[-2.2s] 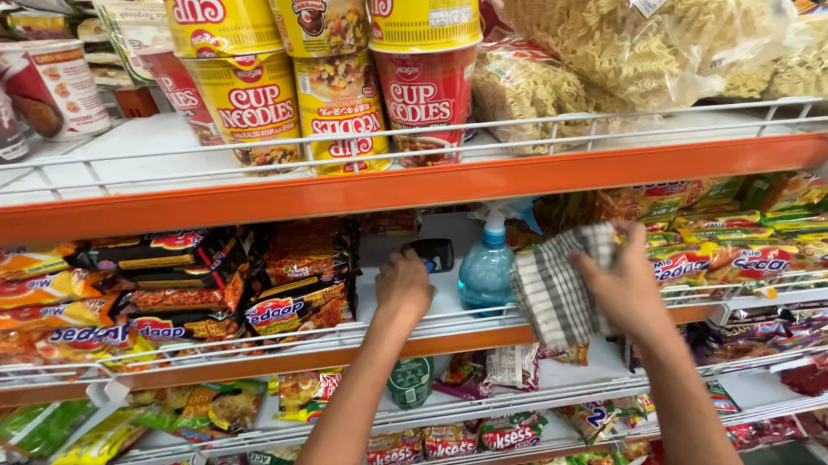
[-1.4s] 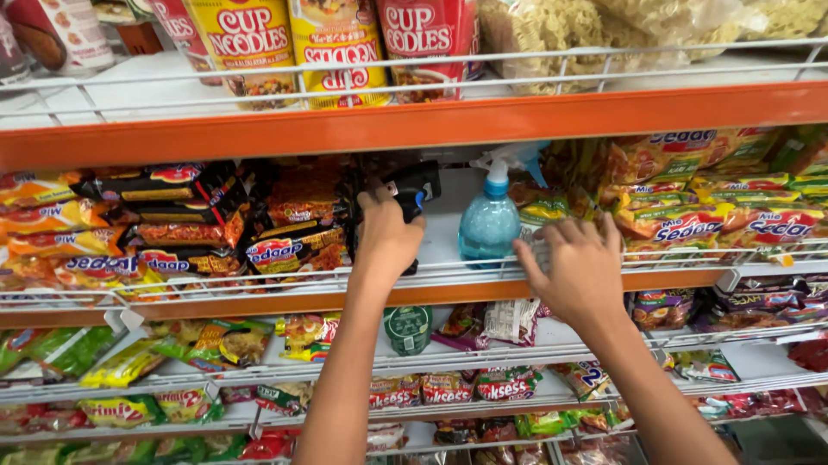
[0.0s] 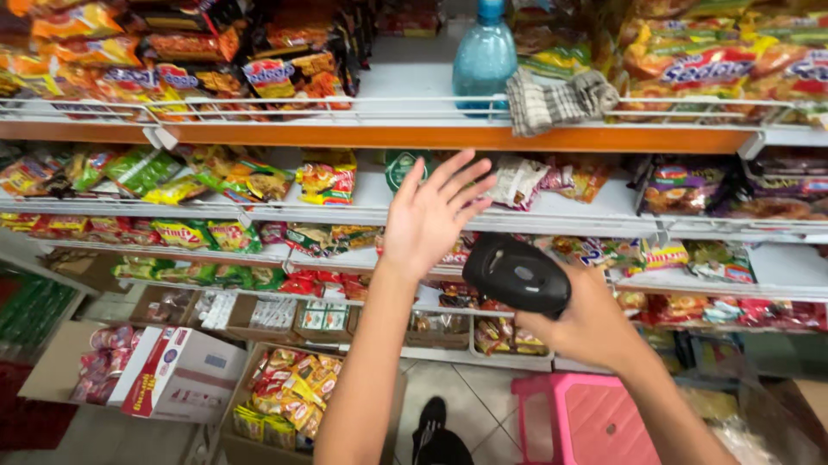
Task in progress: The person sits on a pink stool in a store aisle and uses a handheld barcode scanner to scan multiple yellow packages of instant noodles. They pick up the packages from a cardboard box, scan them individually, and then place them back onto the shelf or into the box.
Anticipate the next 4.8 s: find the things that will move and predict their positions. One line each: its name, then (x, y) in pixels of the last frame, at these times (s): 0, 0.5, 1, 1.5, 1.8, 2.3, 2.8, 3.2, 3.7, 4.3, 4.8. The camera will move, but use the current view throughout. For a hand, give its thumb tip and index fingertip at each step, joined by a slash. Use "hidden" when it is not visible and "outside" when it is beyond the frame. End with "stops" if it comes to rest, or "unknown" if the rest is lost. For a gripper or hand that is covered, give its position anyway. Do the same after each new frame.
black handheld barcode scanner: (517, 275) outside outside outside outside outside outside outside outside outside hidden
pink plastic stool: (598, 421) (598, 421) (598, 421) outside outside outside outside outside outside outside outside
left hand: (418, 161)/(470, 154) outside outside outside outside outside outside outside outside outside outside
right hand: (523, 318)/(522, 292) outside outside outside outside outside outside outside outside outside unknown

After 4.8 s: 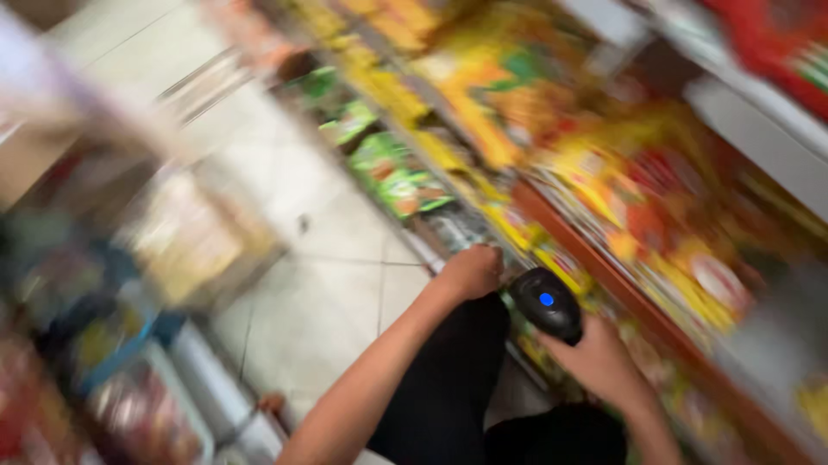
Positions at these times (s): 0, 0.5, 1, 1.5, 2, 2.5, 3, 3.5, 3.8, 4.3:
black handheld barcode scanner: (547, 306) outside outside outside outside outside outside outside outside outside
left hand: (497, 280)/(496, 276) (674, 413)/(686, 409) outside outside outside outside outside outside outside outside
right hand: (539, 337)/(544, 319) outside/(714, 464) outside outside outside outside outside outside outside outside

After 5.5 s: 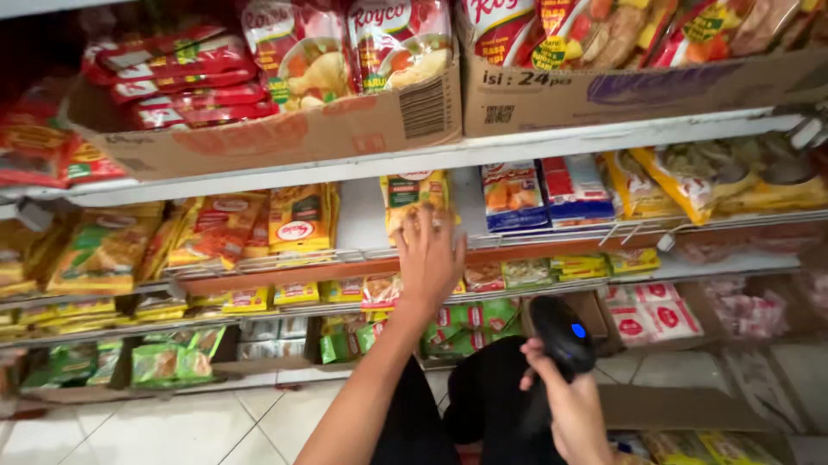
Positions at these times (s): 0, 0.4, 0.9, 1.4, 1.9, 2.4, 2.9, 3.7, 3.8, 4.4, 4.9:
black handheld barcode scanner: (560, 342) (543, 326) (532, 178) (531, 177) (547, 184) stops
stack of yellow Sasa packets: (417, 200) (422, 195) (430, 210) (419, 203) (412, 199) (406, 194) (374, 205) (375, 210) (373, 212) (386, 213) (434, 208)
left hand: (462, 233)/(445, 205) (451, 191)/(387, 167) (408, 205)/(381, 188) (399, 224)/(377, 194) (405, 221)/(375, 200) (401, 208)/(373, 201) (362, 222)/(326, 204) (362, 221)/(347, 210) (357, 222)/(340, 209) (366, 204)/(327, 180) (419, 202)/(371, 171)
right hand: (529, 342)/(535, 321) (515, 337)/(516, 321) (518, 195)/(545, 130) (536, 198)/(540, 150) (423, 211)/(442, 188) (409, 191)/(426, 181) (377, 217)/(386, 213) (362, 192)/(371, 174) (365, 191)/(372, 172) (389, 173)/(381, 179) (437, 155)/(421, 174)

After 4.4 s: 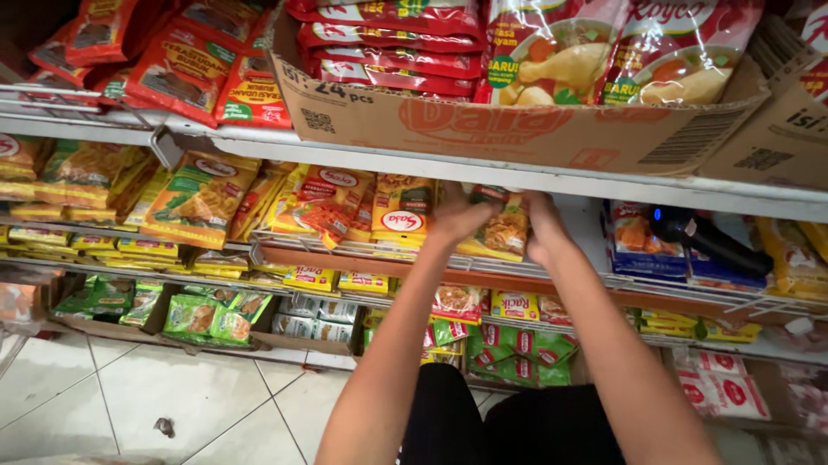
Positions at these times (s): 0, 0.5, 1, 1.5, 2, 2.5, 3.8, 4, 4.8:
stack of yellow Sasa packets: (498, 221) (562, 231) (548, 228) (488, 218) (497, 219) (485, 217) (453, 199) (453, 199) hidden
left hand: (498, 209)/(451, 172) (575, 225)/(518, 177) (560, 227)/(509, 171) (473, 220)/(448, 195) (498, 192)/(452, 186) (471, 197)/(452, 178) (585, 408)/(634, 411) outside/(742, 456) outside
right hand: (525, 183)/(508, 186) (583, 177)/(553, 190) (578, 176)/(554, 180) (509, 186)/(506, 181) (515, 190)/(512, 184) (513, 193)/(508, 192) outside/(593, 411) outside/(719, 427) outside

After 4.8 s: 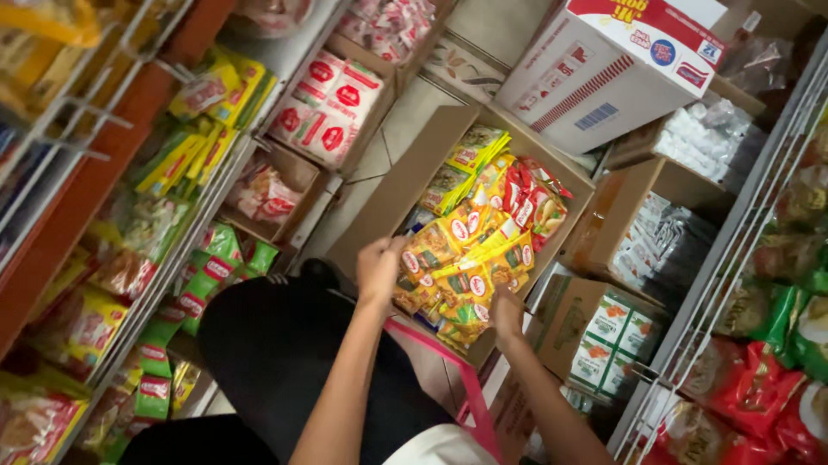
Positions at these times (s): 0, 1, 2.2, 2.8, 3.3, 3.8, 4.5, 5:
strip of yellow Sasa sachets: (455, 252) (457, 245) (472, 246) (454, 222) (506, 182) (457, 244) (333, 303) (387, 334)
left hand: (404, 237)/(405, 256) (397, 232)/(401, 228) (472, 274)/(435, 205) (465, 233)/(467, 179) (442, 223)/(428, 186) (464, 273)/(411, 210) (270, 286)/(352, 261) (348, 294)/(381, 271)
right hand: (495, 287)/(490, 294) (505, 262)/(504, 268) (427, 295)/(436, 287) (474, 214)/(462, 210) (543, 167)/(532, 156) (413, 293)/(421, 268) (400, 331)/(389, 307) (437, 342)/(423, 327)

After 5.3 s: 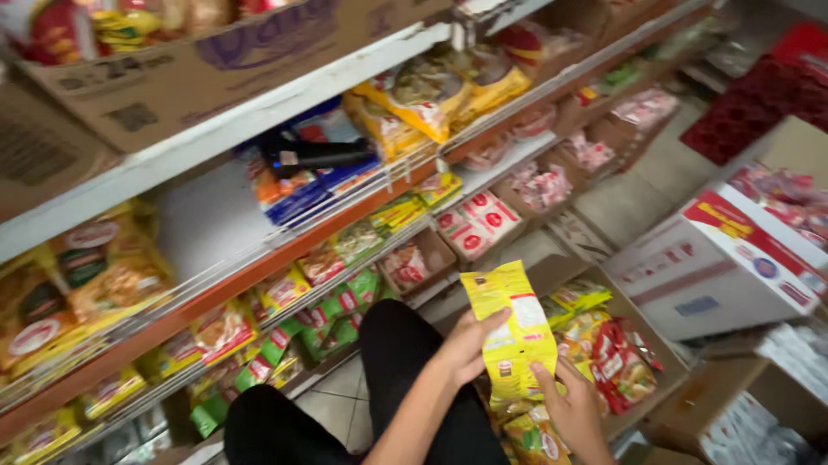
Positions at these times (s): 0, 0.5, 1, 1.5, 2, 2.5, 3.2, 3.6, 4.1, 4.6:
black handheld barcode scanner: (308, 154) (308, 154) (301, 165) (492, 279) (579, 327) (596, 305) (574, 326) (533, 363) (599, 319) (648, 334)
strip of yellow Sasa sachets: (512, 329) (492, 353) (480, 366) (501, 344) (529, 303) (540, 310) (525, 274) (524, 271) (547, 280) (582, 249)
left hand: (507, 313)/(516, 305) (499, 310)/(504, 299) (471, 302)/(492, 301) (490, 276)/(507, 274) (524, 306)/(531, 284) (542, 313)/(554, 311) (513, 272)/(527, 270) (500, 264)/(523, 265) (536, 291)/(547, 279) (570, 215)/(586, 202)
right hand: (537, 368)/(536, 359) (448, 276)/(449, 275) (297, 177)/(299, 123) (482, 311)/(494, 281) (549, 325)/(557, 322) (559, 301)/(578, 297) (548, 327)/(552, 328) (516, 376)/(530, 367) (569, 320)/(578, 303) (596, 334)/(615, 318)

